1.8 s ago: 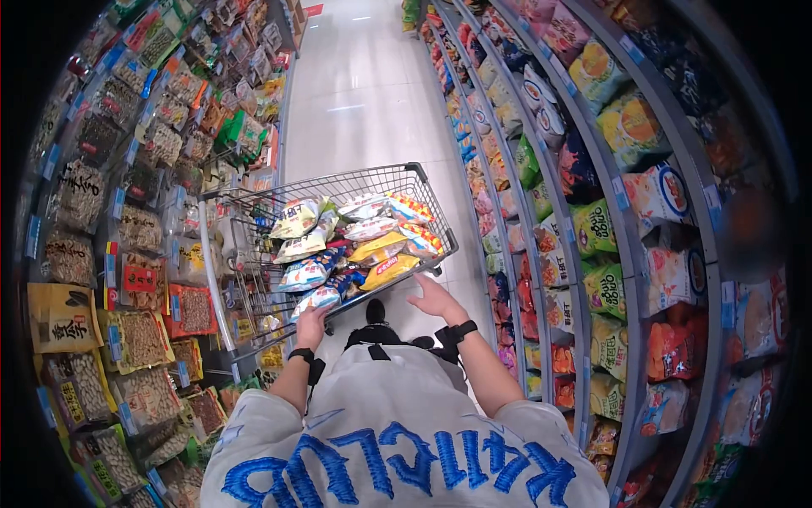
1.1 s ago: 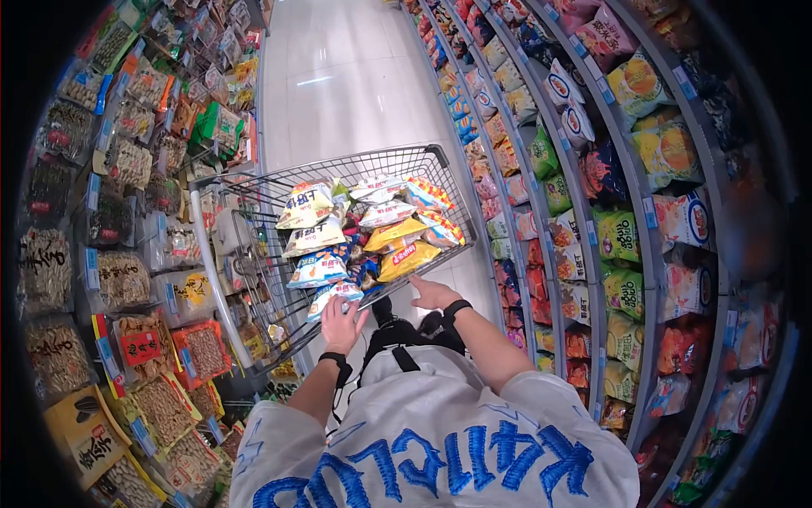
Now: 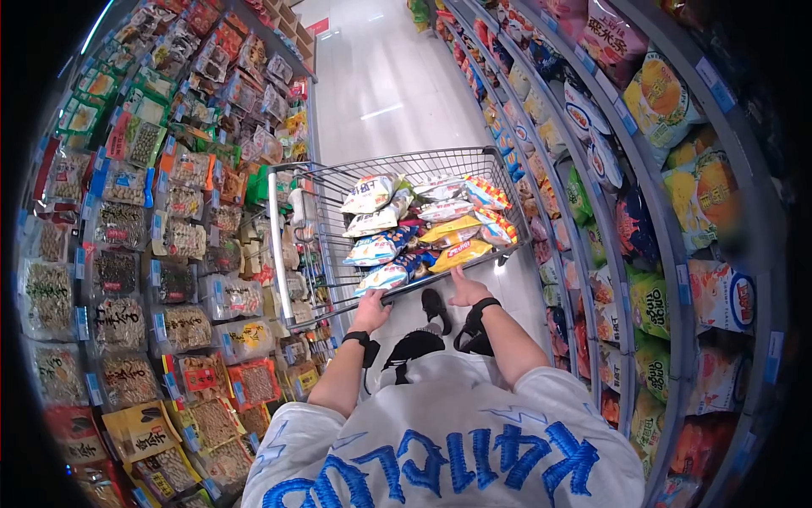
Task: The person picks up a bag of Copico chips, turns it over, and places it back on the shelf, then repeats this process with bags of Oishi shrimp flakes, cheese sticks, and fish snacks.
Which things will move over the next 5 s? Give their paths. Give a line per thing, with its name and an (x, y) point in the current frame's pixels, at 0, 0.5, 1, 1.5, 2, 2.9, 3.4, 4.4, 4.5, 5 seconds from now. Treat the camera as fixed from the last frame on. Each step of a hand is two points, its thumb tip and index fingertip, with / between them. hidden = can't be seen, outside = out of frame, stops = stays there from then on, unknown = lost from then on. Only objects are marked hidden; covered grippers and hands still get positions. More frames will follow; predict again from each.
metal shopping cart: (396, 231) (398, 208) (407, 184) stops
pale yellow Oishi cheese sticks bag: (368, 194) (368, 194) (368, 194) (368, 159) (379, 158) (422, 260) (615, 371) (662, 379) (660, 368) (651, 373)
left hand: (390, 307)/(386, 290) (391, 269)/(385, 260) (378, 221)/(373, 221) (353, 172)/(342, 173) (353, 164)/(353, 164) (430, 254)/(445, 245) (575, 375)/(606, 318) (623, 395)/(653, 361) (627, 387)/(655, 350) (637, 365)/(653, 349)
right hand: (451, 303)/(454, 266) (452, 270)/(457, 239) (431, 219)/(442, 215) (383, 160)/(390, 166) (405, 153)/(402, 159) (440, 285)/(449, 232) (608, 397)/(615, 382) (621, 412)/(647, 406) (628, 417)/(654, 408) (636, 410)/(652, 396)

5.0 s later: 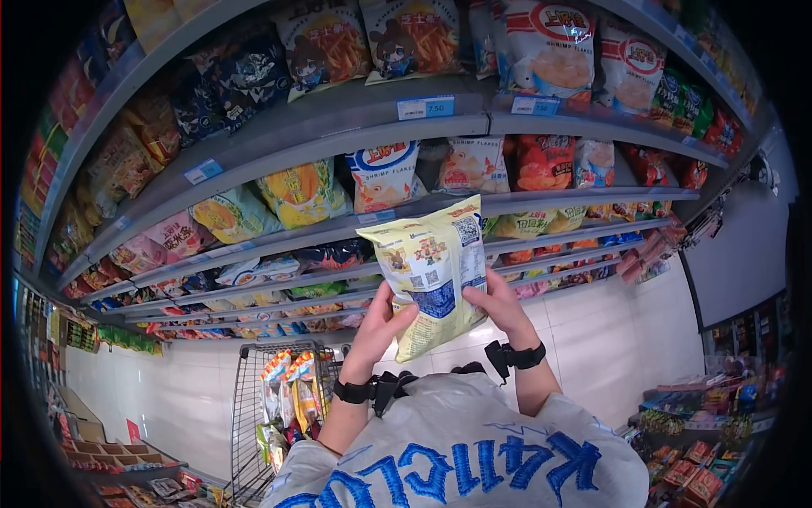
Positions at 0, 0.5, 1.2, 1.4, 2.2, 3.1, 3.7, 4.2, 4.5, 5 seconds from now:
pale yellow Oishi cheese sticks bag: (431, 273) (420, 271) (435, 257) (416, 267) (432, 281) (435, 281) (421, 280) (450, 271) (446, 260) (431, 275)
left hand: (409, 305)/(406, 276) (403, 286)/(399, 272) (425, 300)/(410, 275) (423, 303)/(407, 277) (411, 295)/(397, 274) (413, 311)/(401, 274) (395, 283)/(372, 265) (365, 281)/(391, 266) (365, 275)/(400, 272) (407, 292)/(388, 269)
right hand: (463, 292)/(459, 265) (449, 292)/(444, 274) (449, 289)/(451, 269) (444, 303)/(445, 269) (456, 285)/(451, 274) (463, 297)/(455, 273) (459, 288)/(452, 254) (504, 258)/(465, 262) (503, 253)/(459, 263) (459, 289)/(459, 244)

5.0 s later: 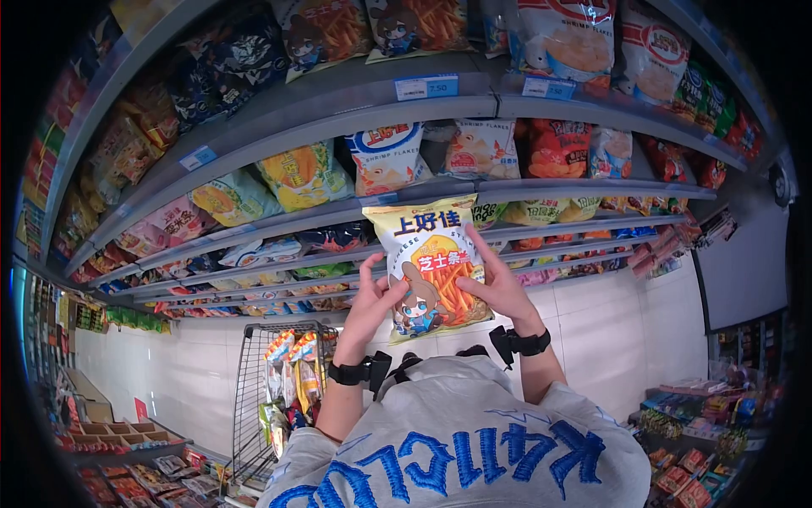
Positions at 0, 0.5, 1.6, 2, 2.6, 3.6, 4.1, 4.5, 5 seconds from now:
pale yellow Oishi cheese sticks bag: (429, 267) (435, 247) (433, 8) (432, 12) (440, 28) stops
left hand: (404, 282)/(386, 256) (413, 272)/(405, 245) (398, 30)/(361, 4) (413, 23)/(381, 6) (435, 187)/(418, 169) outside/(259, 468) outside (191, 495)/(194, 481) (266, 455)/(282, 456)
right hand: (459, 282)/(462, 233) (461, 276)/(462, 241) (477, 35)/(493, 9) (479, 35)/(485, 4) (457, 219)/(456, 205) (348, 387)/(350, 380) (290, 427)/(292, 419) (273, 425)/(276, 420) (269, 425)/(277, 421)

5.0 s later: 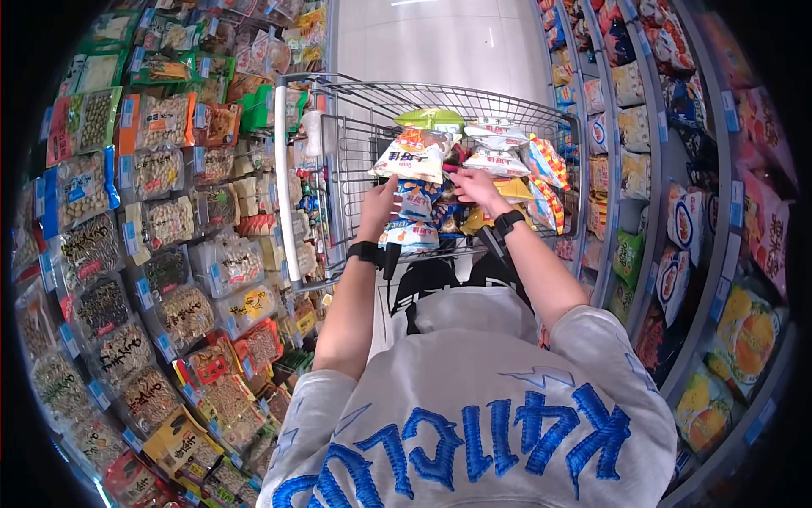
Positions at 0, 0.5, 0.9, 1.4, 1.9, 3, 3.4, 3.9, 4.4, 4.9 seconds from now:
pale yellow Oishi cheese sticks bag: (412, 155) (408, 160) (411, 161) (467, 229) (558, 303) (591, 465) (606, 472) (627, 462) (614, 473) (622, 467)
left hand: (397, 177)/(397, 192) (404, 159)/(410, 176) (400, 179)/(401, 166) (416, 228)/(437, 210) (505, 355)/(530, 324) (567, 491)/(589, 472) (582, 496)/(615, 478) (586, 490)/(620, 469) (596, 477)/(614, 465) (579, 487)/(613, 472)
right hand: (449, 176)/(452, 180) (427, 166)/(425, 164) (475, 171)/(473, 173) (527, 242)/(520, 217) (560, 387)/(576, 356) (547, 500)/(570, 489) (565, 495)/(584, 486) (565, 493)/(591, 493) (570, 500)/(590, 490) (573, 494)/(596, 488)

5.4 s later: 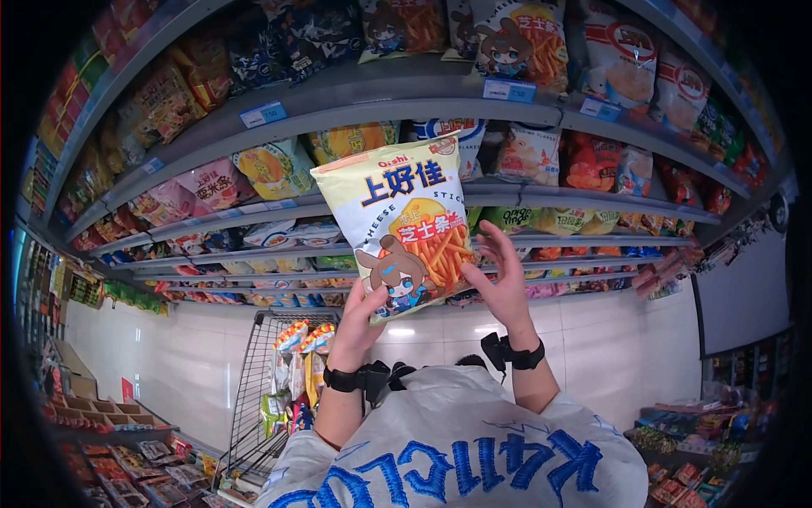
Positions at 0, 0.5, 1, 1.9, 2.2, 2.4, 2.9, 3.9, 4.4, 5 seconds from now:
pale yellow Oishi cheese sticks bag: (403, 229) (409, 238) (429, 276) (440, 269) (449, 249) (445, 261) (391, 254) (396, 54) (398, 17) (408, 21)
left hand: (383, 287)/(385, 259) (391, 274)/(387, 255) (403, 286)/(394, 249) (383, 270)/(390, 243) (382, 277)/(397, 253) (369, 268)/(391, 256) (353, 278)/(334, 260) (354, 77)/(348, 63) (378, 27)/(347, 13) (376, 39)/(361, 13)
right hand: (464, 269)/(478, 230) (456, 274)/(455, 245) (452, 286)/(459, 236) (490, 256)/(479, 233) (512, 251)/(476, 249) (503, 248)/(465, 248) (402, 287)/(425, 241) (428, 68)/(434, 30) (417, 48)/(443, 7) (418, 62)/(429, 26)

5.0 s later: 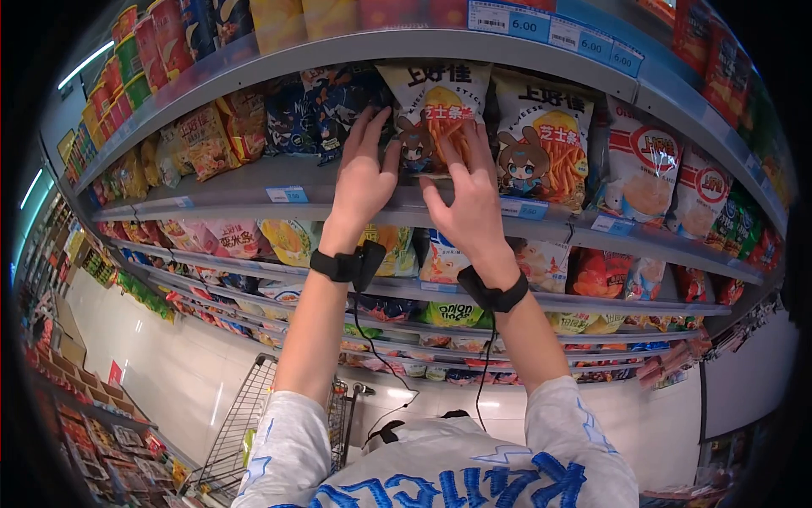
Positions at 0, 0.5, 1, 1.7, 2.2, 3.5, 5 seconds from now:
blue Oishi fish snack bag: hidden (278, 482) (278, 482) (274, 487) (276, 485) (349, 394) (326, 320)
left hand: (396, 145)/(384, 113) (346, 280)/(338, 261) (288, 425)/(285, 414) (266, 502)/(262, 500) (257, 497)/(278, 496) (285, 406)/(291, 382) (289, 331)/(295, 316)
right hand: (431, 180)/(445, 141) (376, 337)/(370, 322) (313, 435)/(307, 420) (277, 481)/(273, 469) (277, 479)/(278, 479) (377, 394)/(373, 376) (313, 358)/(333, 329)

